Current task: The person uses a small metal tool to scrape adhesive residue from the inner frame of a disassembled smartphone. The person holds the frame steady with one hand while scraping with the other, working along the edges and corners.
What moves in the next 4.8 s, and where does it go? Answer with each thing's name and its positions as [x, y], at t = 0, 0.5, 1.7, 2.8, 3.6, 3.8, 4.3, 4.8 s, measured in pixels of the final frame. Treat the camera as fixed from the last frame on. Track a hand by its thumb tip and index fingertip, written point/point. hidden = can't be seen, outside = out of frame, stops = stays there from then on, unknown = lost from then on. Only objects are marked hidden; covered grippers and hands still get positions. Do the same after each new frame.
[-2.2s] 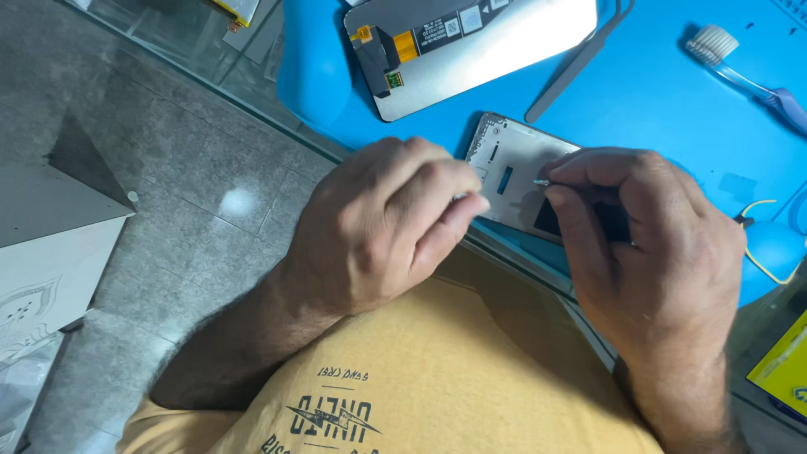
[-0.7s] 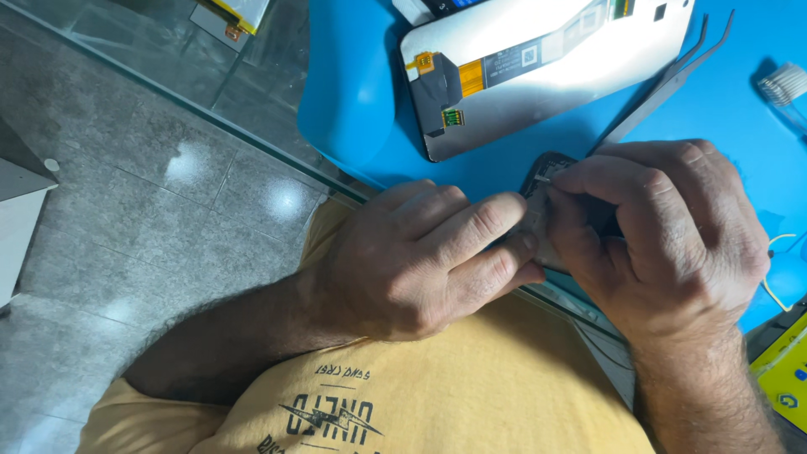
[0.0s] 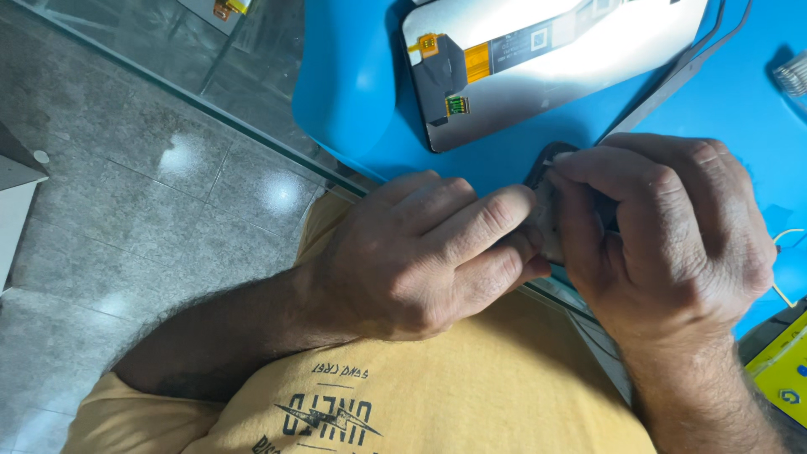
smartphone inner frame: [546, 212] [550, 212] [717, 240] [801, 159] [713, 242] [705, 239] stops
small metal scraping tool: [549, 163] [553, 152] [747, 240] outside [762, 277] [760, 280] [751, 277] [739, 270]
left hand: [553, 261]/[505, 246] [553, 266]/[499, 251] [668, 315]/[742, 245] [781, 243]/outside [674, 292]/outside [669, 292]/[793, 173] [664, 291]/[785, 163] [661, 290]/[788, 165]
right hand: [587, 145]/[573, 163] [600, 135]/[582, 156] [762, 248]/[784, 267] outside [777, 282]/[776, 283] [777, 281]/[779, 295] [774, 279]/[771, 292] [760, 274]/[757, 287]

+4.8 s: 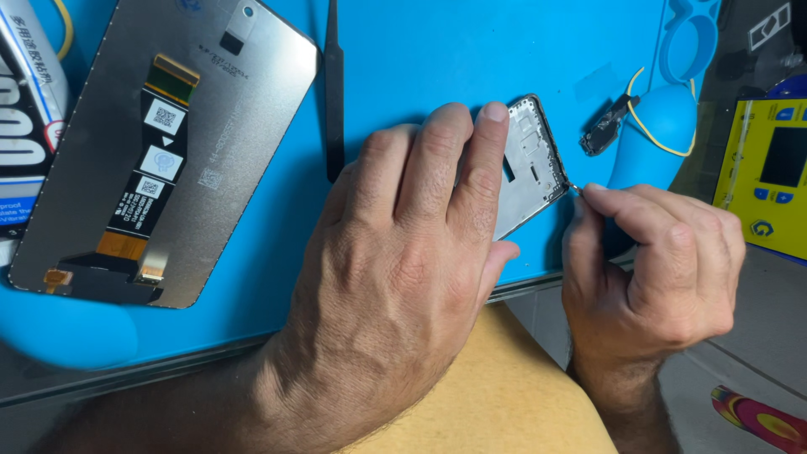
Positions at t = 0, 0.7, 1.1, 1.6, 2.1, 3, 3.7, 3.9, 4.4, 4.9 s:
smartphone inner frame: [526, 174] [526, 174] [528, 172] [529, 167] [527, 164] [521, 163] [522, 161] [523, 160] [522, 177] [473, 241]
small metal scraping tool: [576, 189] [572, 187] [572, 180] [572, 176] [568, 164] [563, 164] [562, 159] [561, 154] [595, 234] [550, 271]
left hand: [514, 258]/[498, 103] [518, 250]/[495, 107] [514, 246]/[495, 109] [519, 245]/[497, 103] [519, 246]/[496, 103] [514, 243]/[491, 100] [514, 247]/[493, 100] [515, 244]/[491, 102] [524, 279]/[491, 105] [583, 173]/[561, 201]
right hand: [598, 180]/[601, 197] [604, 176]/[593, 193] [601, 181]/[598, 211] [599, 177]/[597, 201] [588, 166]/[590, 184] [587, 173]/[585, 186] [577, 158]/[583, 182] [576, 154]/[580, 177] [608, 224]/[615, 230] [571, 255]/[567, 264]

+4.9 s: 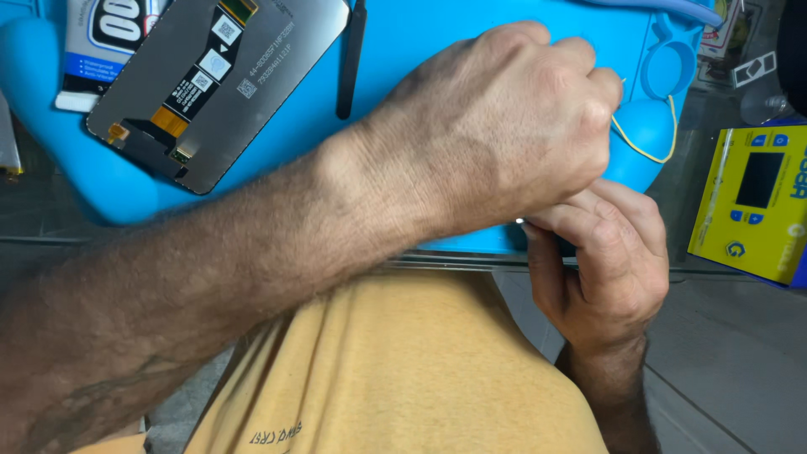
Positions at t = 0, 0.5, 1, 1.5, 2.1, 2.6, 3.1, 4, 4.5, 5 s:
smartphone inner frame: [451, 171] [413, 223] [447, 176] [452, 179] [419, 219] [412, 220] [453, 179] [444, 200] [452, 189] [474, 166]
small metal scraping tool: [522, 222] [529, 220] [532, 224] [546, 233] [538, 227] [534, 224] [536, 225] [538, 226] [537, 226] [577, 204]
right hand: [544, 209]/[538, 215] [548, 211]/[546, 216] [546, 215]/[547, 222] [555, 225]/[560, 230] [550, 220]/[553, 226] [547, 218]/[549, 222] [548, 216]/[551, 225] [550, 217]/[553, 226] [549, 217]/[552, 227] [587, 191]/[592, 200]

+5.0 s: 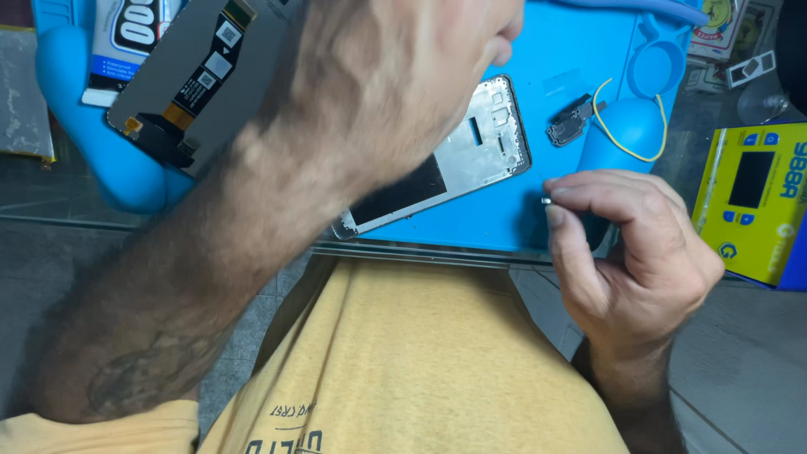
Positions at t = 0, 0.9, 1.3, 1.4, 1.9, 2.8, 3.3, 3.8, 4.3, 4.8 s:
smartphone inner frame: [448, 164] [471, 106] [461, 97] [462, 97] [439, 75] [393, 208] [424, 191] [416, 187] [422, 188] [440, 163]
small metal scraping tool: [547, 202] [526, 129] [522, 122] [523, 116] [521, 109] [499, 188] [507, 186] [501, 188] [504, 190] [545, 189]
left hand: [515, 46]/[466, 58] [469, 199]/[441, 56] [463, 189]/[433, 54] [464, 188]/[431, 55] [430, 108]/[427, 54] [527, 111]/[513, 127] [539, 121]/[534, 119] [531, 110]/[526, 97] [553, 81]/[561, 71] [504, 63]/outside
right hand: [557, 189]/[560, 197] [538, 125]/[542, 146] [534, 120]/[538, 137] [534, 118]/[538, 135] [533, 115]/[537, 131] [516, 182]/[517, 189] [520, 178]/[523, 185] [513, 180]/[516, 186] [516, 183]/[520, 188] [549, 181]/[556, 191]

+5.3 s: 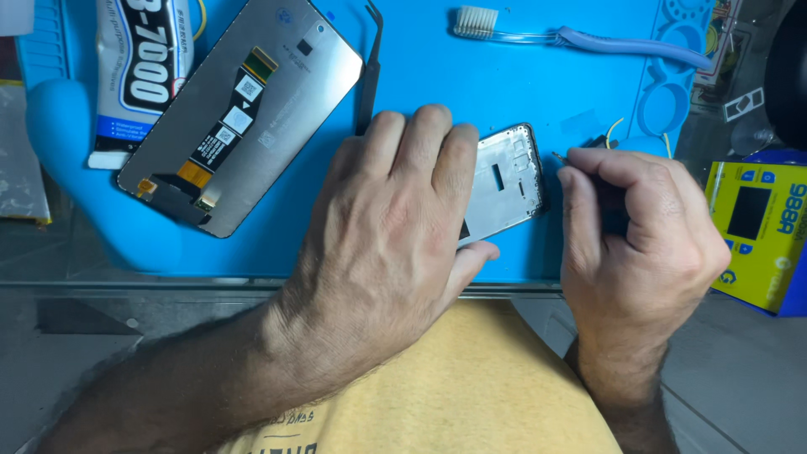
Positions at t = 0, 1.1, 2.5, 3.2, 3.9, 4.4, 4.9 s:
smartphone inner frame: [498, 187] [486, 163] [470, 143] [466, 140] [485, 165] [487, 178] [433, 247]
small metal scraping tool: [561, 158] [536, 149] [533, 131] [533, 130] [516, 119] [517, 212] [514, 217]
left hand: [501, 261]/[461, 143] [482, 246]/[450, 118] [441, 172]/[449, 113] [437, 168]/[444, 115] [476, 231]/[448, 126] [485, 248]/[454, 109] [524, 141]/[513, 161]
right hand: [573, 158]/[580, 165] [551, 140]/[551, 158] [544, 130]/[550, 155] [543, 127]/[547, 153] [523, 112]/[539, 125] [527, 196]/[539, 207] [527, 205]/[531, 223]

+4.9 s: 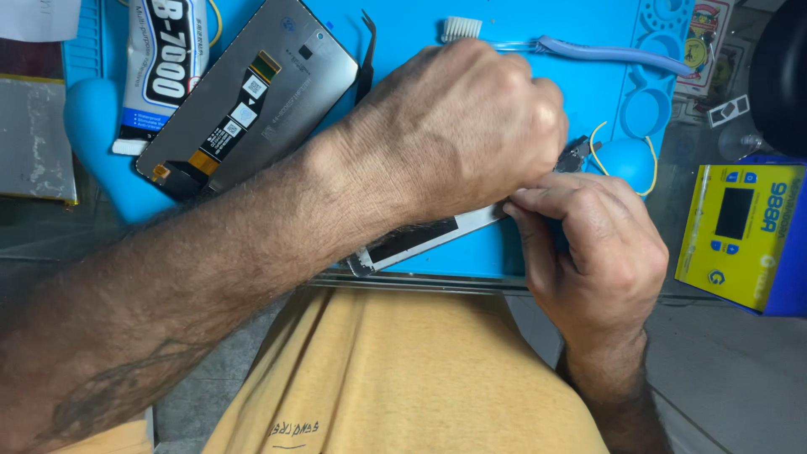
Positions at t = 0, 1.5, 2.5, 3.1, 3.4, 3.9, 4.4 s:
smartphone inner frame: [431, 232] [439, 187] [485, 152] [479, 142] [482, 146] [482, 145] [475, 139]
small metal scraping tool: [507, 201] [549, 146] [528, 124] [531, 126] [529, 123] [531, 125] [510, 112]
right hand: [519, 190]/[523, 206] [572, 141]/[570, 131] [550, 120]/[544, 133] [558, 123]/[549, 133] [554, 121]/[543, 129] [564, 137]/[542, 133] [527, 103]/[523, 116]

